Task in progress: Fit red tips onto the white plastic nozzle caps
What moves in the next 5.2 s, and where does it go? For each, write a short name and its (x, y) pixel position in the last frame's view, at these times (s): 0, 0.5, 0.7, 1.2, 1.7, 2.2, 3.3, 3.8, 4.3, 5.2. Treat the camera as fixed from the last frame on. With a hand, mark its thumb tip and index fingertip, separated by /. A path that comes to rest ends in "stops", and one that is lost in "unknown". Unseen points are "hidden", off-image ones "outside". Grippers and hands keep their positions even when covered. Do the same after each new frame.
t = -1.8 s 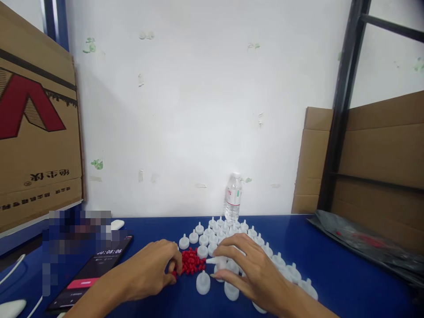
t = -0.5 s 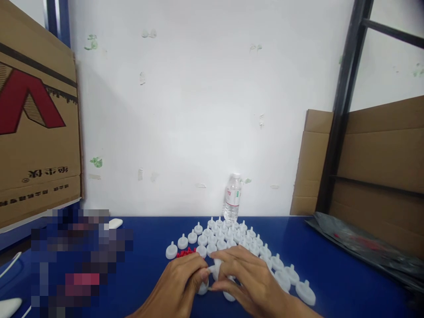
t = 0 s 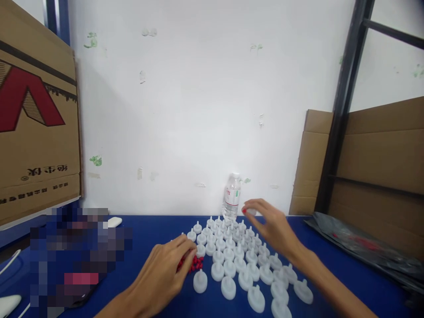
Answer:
white plastic nozzle cap: (251, 211) (269, 231) stops
white plastic nozzle cap: (200, 282) (200, 282) (200, 282) (215, 268) (220, 252) (217, 257) (223, 243) (268, 219) (273, 242) (275, 243)
white plastic nozzle cap: (217, 271) (217, 271) (217, 271) (217, 271) (217, 271) (217, 271) (217, 271) (217, 271) (217, 271) (218, 260)
small red tip: (244, 211) (270, 223) stops
small red tip: hidden hidden hidden hidden hidden hidden (219, 246) (262, 218) (265, 222) (276, 235)
left hand: (196, 248)/(196, 262) (191, 268)/(195, 272) (198, 274)/(205, 266) (207, 262)/(208, 266) (189, 272)/(193, 273) (204, 254)/(206, 261) (200, 254)/(206, 260) (182, 263)/(188, 262) (186, 268)/(190, 273) (195, 261)/(197, 267)
right hand: (247, 215)/(243, 212) (265, 226)/(268, 227) (261, 218)/(266, 223) (211, 283)/(204, 262) (221, 260)/(214, 246) (218, 268)/(210, 249) (232, 246)/(219, 239) (264, 218)/(265, 219) (270, 233)/(271, 232) (221, 259)/(218, 261)

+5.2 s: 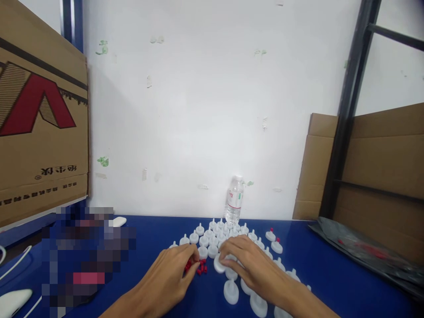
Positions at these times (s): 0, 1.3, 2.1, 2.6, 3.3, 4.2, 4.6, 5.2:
white plastic nozzle cap: (221, 262) (222, 263) (221, 266) (233, 241) (288, 233) (288, 239) stops
white plastic nozzle cap: (231, 292) (231, 292) (231, 292) (231, 292) (231, 292) (231, 291) (226, 265) (225, 267)
small red tip: hidden hidden (209, 262) (225, 245) (290, 226) (290, 232) stops
left hand: (197, 262)/(199, 268) (208, 266)/(219, 268) (206, 263)/(215, 265) (205, 268)/(212, 265) (194, 270)/(199, 271) (198, 263)/(201, 268) (200, 260)/(208, 261) (210, 269)/(220, 269)
right hand: (224, 261)/(220, 263) (220, 276)/(210, 259) (217, 285)/(213, 254) (235, 244)/(227, 238) (285, 230)/(287, 231) outside/(227, 291) (224, 285)/(221, 260) (217, 288)/(217, 262)

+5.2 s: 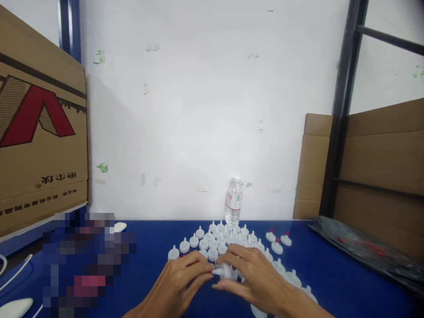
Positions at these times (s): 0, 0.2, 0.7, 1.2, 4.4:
white plastic nozzle cap: (225, 271) (225, 271) (221, 277) (269, 214) (293, 254)
small red tip: hidden (210, 273) (209, 276) (261, 211) (295, 246)
left hand: (210, 273)/(220, 273) (212, 273)/(219, 271) (211, 272)/(212, 290) (198, 268)/(207, 265) unknown
right hand: (217, 292)/(216, 266) (214, 293)/(214, 264) (214, 301)/(209, 264) (263, 212)/(263, 213) unknown

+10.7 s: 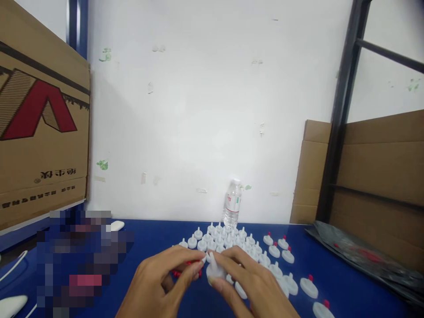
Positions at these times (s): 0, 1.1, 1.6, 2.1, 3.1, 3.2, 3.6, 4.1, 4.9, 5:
white plastic nozzle cap: (215, 271) (216, 279) (286, 204) (290, 219) (303, 262) stops
white plastic nozzle cap: hidden (172, 254) (172, 254) (172, 254) (210, 265) (209, 267) (222, 262) (221, 264) (222, 262) (223, 267)
small red tip: hidden (198, 272) (278, 201) (285, 216) (305, 254) stops
left hand: (200, 260)/(207, 262) (202, 266)/(205, 294) (183, 219)/(178, 231) (173, 244)/(167, 256) (204, 264)/(198, 283) (202, 260)/(198, 276) (164, 264)/(173, 263) (176, 255)/(178, 258) (210, 258)/(218, 262) (210, 260)/(211, 273)
right hand: (217, 284)/(205, 260) (211, 292)/(203, 263) (278, 206)/(280, 208) unknown

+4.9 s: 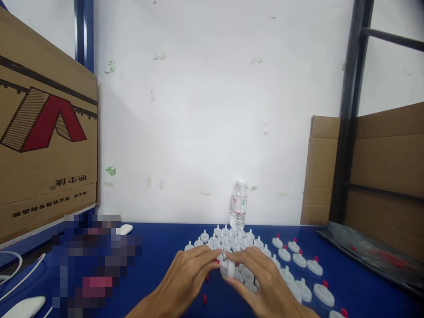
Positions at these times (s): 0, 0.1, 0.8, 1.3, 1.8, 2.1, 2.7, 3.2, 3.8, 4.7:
white plastic nozzle cap: (228, 268) (229, 273) (271, 220) (284, 229) (284, 240) stops
white plastic nozzle cap: hidden hidden hidden hidden hidden hidden (274, 234) (247, 243) (245, 244) (240, 252)
small red tip: (217, 261) (218, 266) (262, 221) (281, 224) hidden hidden hidden hidden hidden (283, 236)
left hand: (216, 263)/(224, 267) (215, 265)/(217, 279) (213, 299)/(202, 306) (211, 292)/(208, 303) (213, 291)/(212, 302) (212, 282)/(212, 291) (209, 275)/(212, 284) (200, 262)/(209, 267) (205, 284)/(209, 283) (206, 281)/(210, 281)
right hand: (230, 278)/(225, 259) (232, 278)/(226, 258) (267, 223)/(264, 219) (282, 224)/(282, 226) (284, 235)/(282, 237) (284, 235)/(284, 238) (275, 233)/(280, 239) (250, 239)/(250, 240) (247, 244)/(246, 246) (239, 256)/(232, 252)

